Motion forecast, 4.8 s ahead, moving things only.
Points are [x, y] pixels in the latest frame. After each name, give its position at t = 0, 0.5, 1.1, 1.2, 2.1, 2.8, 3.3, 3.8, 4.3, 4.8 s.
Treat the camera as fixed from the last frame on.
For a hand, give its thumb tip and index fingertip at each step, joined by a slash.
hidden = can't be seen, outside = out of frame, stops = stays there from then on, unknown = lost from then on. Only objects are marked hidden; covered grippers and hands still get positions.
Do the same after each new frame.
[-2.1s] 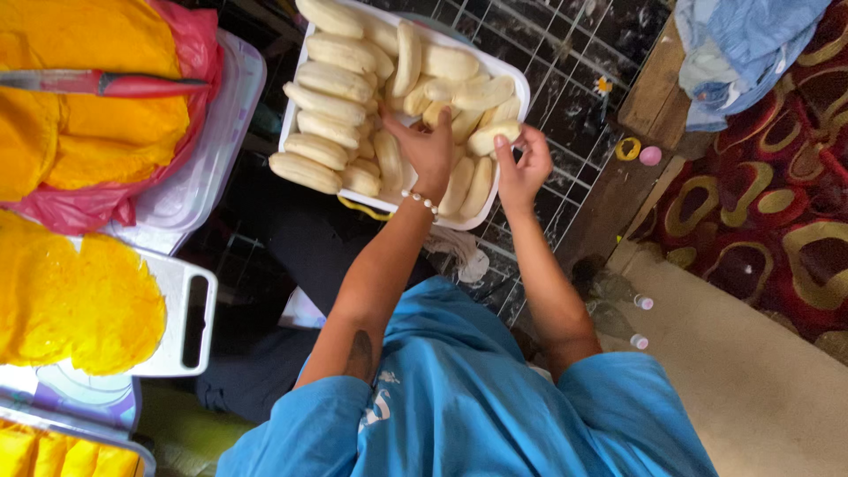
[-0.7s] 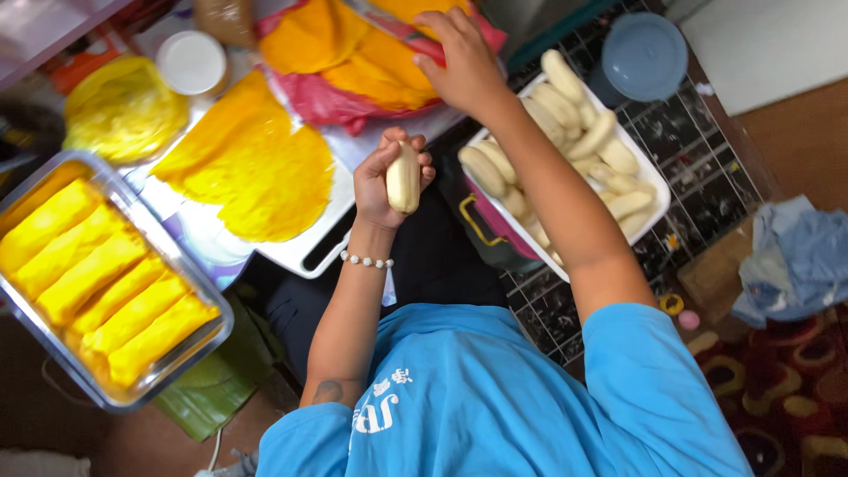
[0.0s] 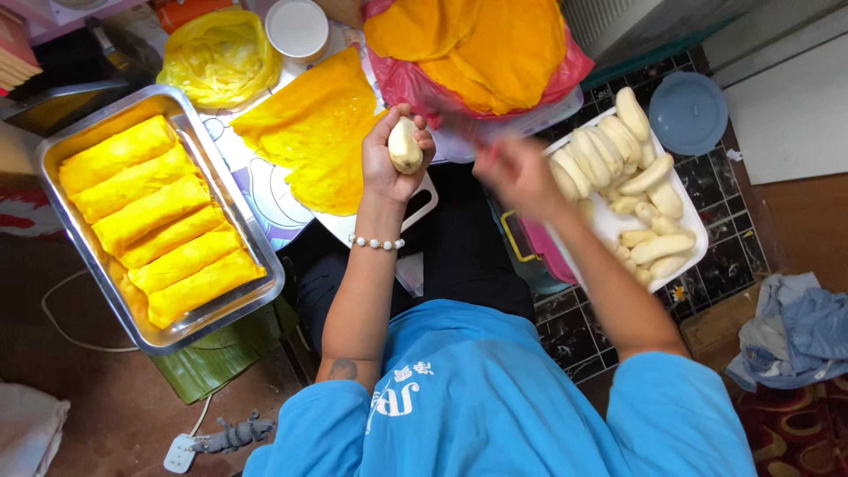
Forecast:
red-handled knife: [466, 135] [451, 208] [452, 210] [452, 209] [446, 198] [442, 193] [441, 186] [433, 174] [427, 168] [427, 155]
peeled banana: [404, 146] [404, 152] [398, 152] [398, 153] [401, 161] [401, 164] [405, 167] [403, 168] [402, 173] [402, 185]
left hand: [393, 109]/[404, 109] [394, 114]/[408, 111] [380, 119]/[391, 116] [379, 117]/[391, 116] [382, 121]/[390, 124] [379, 126]/[388, 129] [381, 127]/[393, 131] [375, 130]/[391, 131] [365, 135]/[392, 123] [392, 170]/[407, 159]
right hand: [479, 166]/[489, 162] [465, 227]/[484, 228] [467, 230]/[492, 235] [470, 230]/[493, 235] [459, 218]/[483, 226] [453, 210]/[477, 224] [451, 201]/[473, 217] [442, 189]/[467, 205] [436, 183]/[457, 197] [438, 177]/[468, 171]

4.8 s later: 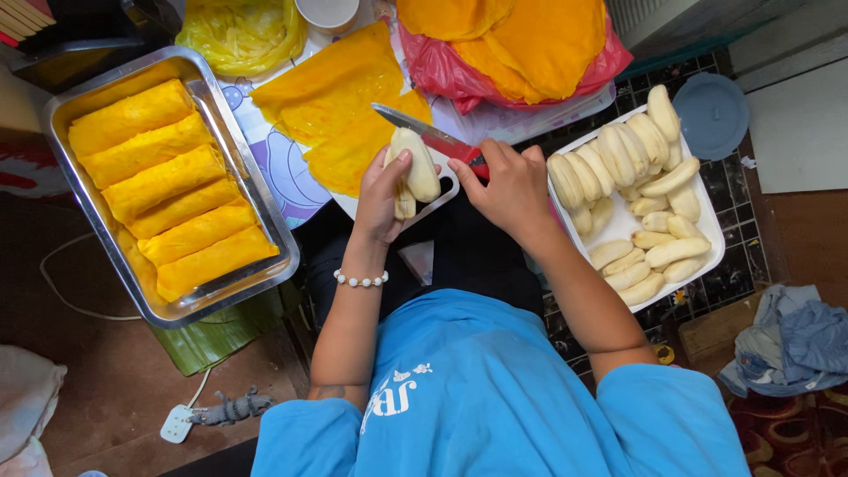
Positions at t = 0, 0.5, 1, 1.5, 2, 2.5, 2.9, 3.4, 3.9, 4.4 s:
red-handled knife: [440, 140] [501, 9] [506, 36] stops
peeled banana: [412, 170] [387, 178] [382, 178] [335, 163] [344, 125] [325, 127] [328, 131] [321, 129] [321, 129] [331, 130]
peeled banana half: [417, 164] [392, 169] [386, 146] [408, 115] [403, 124] [390, 108] [371, 110] [381, 111] [383, 108] [360, 122]
left hand: [404, 153]/[418, 144] [373, 170]/[387, 140] [366, 157]/[376, 130] [340, 145]/[320, 125] [344, 123]/[342, 109] [326, 149]/[313, 107] [318, 156]/[317, 109] [311, 171]/[270, 148] [297, 164]/[267, 136] [326, 138]/[311, 113]
right hand: [451, 164]/[481, 160] [506, 44]/[523, 14] [403, 162]/[396, 141] [419, 122]/[407, 111] [409, 127]/[403, 118] [396, 115]/[389, 98] [374, 123]/[365, 102] [383, 126]/[376, 105] [389, 130]/[379, 110] [370, 136]/[349, 123]

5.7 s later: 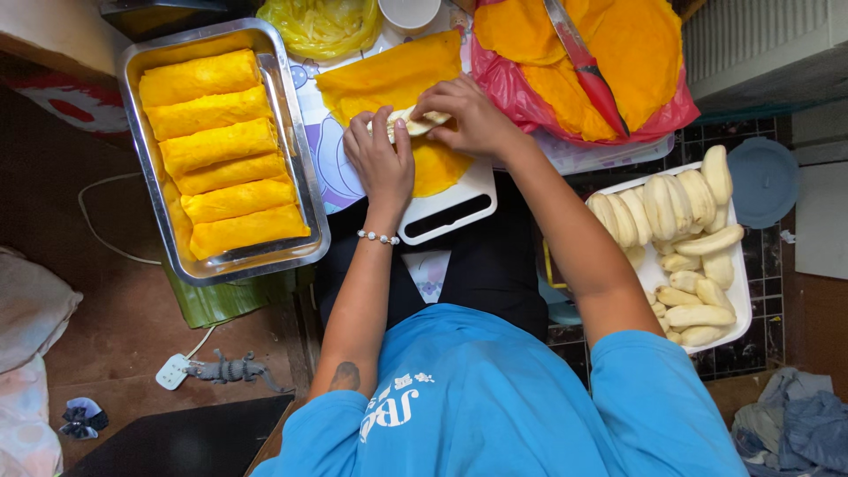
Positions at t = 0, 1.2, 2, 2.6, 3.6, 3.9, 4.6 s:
peeled banana: [398, 129] [397, 124] [407, 120] [410, 116] [393, 128] stops
thin yellow jackfruit strip: hidden hidden hidden hidden hidden [328, 22] outside
left hand: [403, 124]/[390, 109] [403, 126]/[394, 115] [404, 121]/[402, 116] [404, 122]/[404, 119] [390, 127]/[387, 110] [386, 128]/[382, 113] [382, 120]/[376, 105]
right hand: [431, 138]/[420, 117] [423, 161]/[409, 122] [426, 168]/[413, 125] [422, 166]/[414, 126] [340, 39]/[327, 29] [338, 22]/[328, 14] outside

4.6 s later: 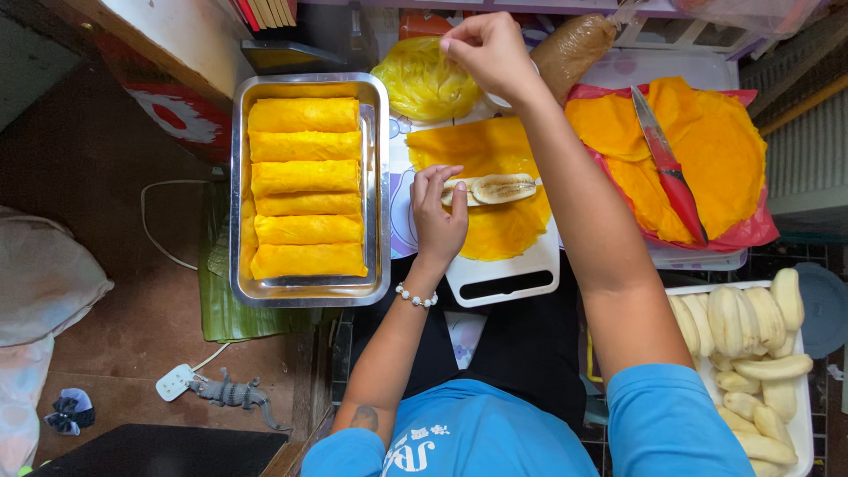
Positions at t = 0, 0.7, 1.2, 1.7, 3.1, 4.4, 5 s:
peeled banana: [458, 192] [467, 195] [467, 195] [467, 195] [500, 189] stops
peeled banana half: [504, 188] [504, 188] [504, 188] [504, 188] [521, 189] stops
thin yellow jackfruit strip: [441, 60] [451, 56] [495, 156] [503, 192] [517, 186] stops
left hand: [462, 186]/[459, 171] [440, 71]/[438, 54] [471, 153]/[477, 141] [456, 201]/[465, 187] [505, 194]/[501, 188] [499, 195]/[498, 186] [500, 197]/[505, 187]
right hand: [445, 44]/[446, 46] [464, 46]/[461, 42] [524, 146]/[523, 143] [554, 189]/[551, 182] [542, 189]/[530, 169] [536, 186]/[534, 164] [540, 197]/[538, 165]

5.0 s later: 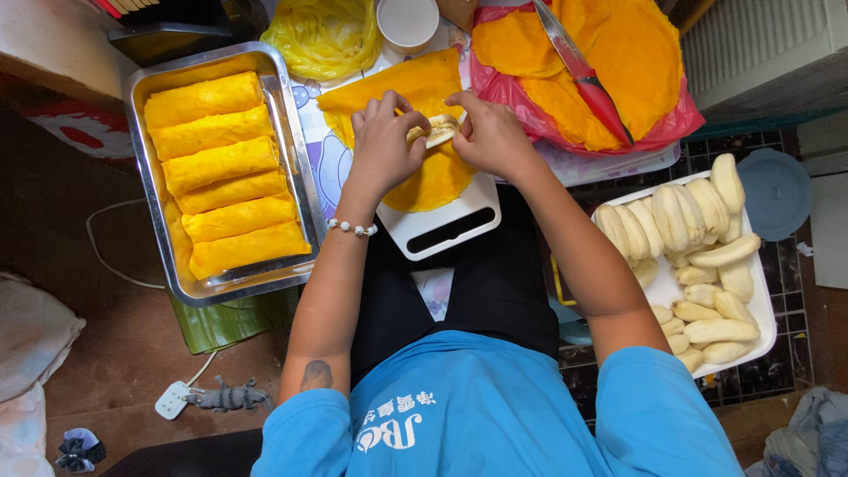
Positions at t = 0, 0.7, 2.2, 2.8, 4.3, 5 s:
peeled banana: [423, 133] [420, 139] [387, 150] hidden hidden hidden
peeled banana half: [444, 127] [439, 136] [430, 139] hidden hidden hidden
yellow spring roll wrapper: [413, 126] [413, 126] [401, 126] [398, 109] stops
thin yellow jackfruit strip: [439, 127] [433, 133] [410, 143] hidden hidden hidden
left hand: [421, 143]/[424, 132] [419, 143]/[423, 133] [404, 193]/[401, 184] [373, 122]/[368, 122] [406, 149]/[391, 124] [396, 145]/[386, 125]
right hand: [460, 135]/[451, 102] [447, 130]/[432, 95] [455, 173]/[455, 165] [425, 106]/[429, 99] [422, 144]/[411, 119] [418, 137]/[408, 112]

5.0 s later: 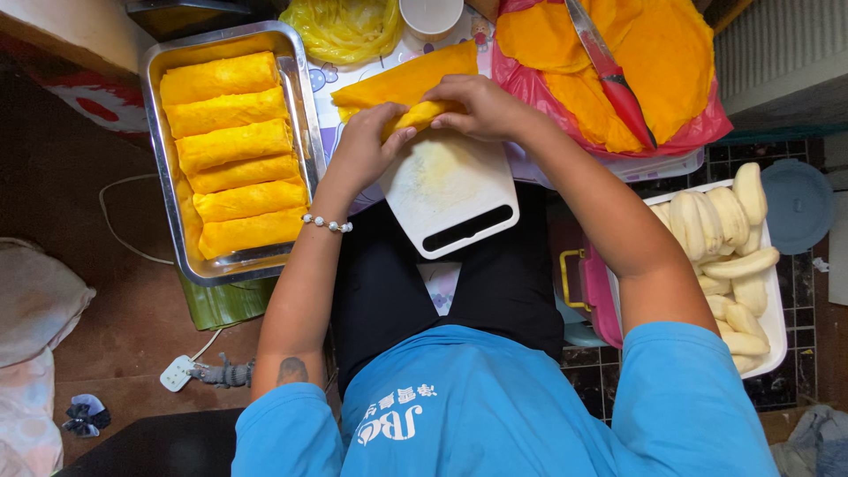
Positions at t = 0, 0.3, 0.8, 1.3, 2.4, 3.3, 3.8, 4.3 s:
yellow spring roll wrapper: [411, 93] [411, 94] [419, 121] [421, 123] [413, 113] [416, 119] [417, 109] [415, 101]
left hand: [413, 132]/[404, 111] [413, 139]/[407, 113] [429, 182]/[422, 157] [421, 161]/[420, 154] [419, 189]/[412, 166] [416, 175]/[413, 155] [419, 162]/[410, 139] [419, 143]/[416, 119]
right hand: [435, 125]/[427, 98] [444, 128]/[433, 102] [453, 169]/[447, 145] [453, 153]/[443, 136] [413, 158]/[413, 120] [415, 177]/[409, 138] [424, 166]/[417, 131] [426, 141]/[422, 119]

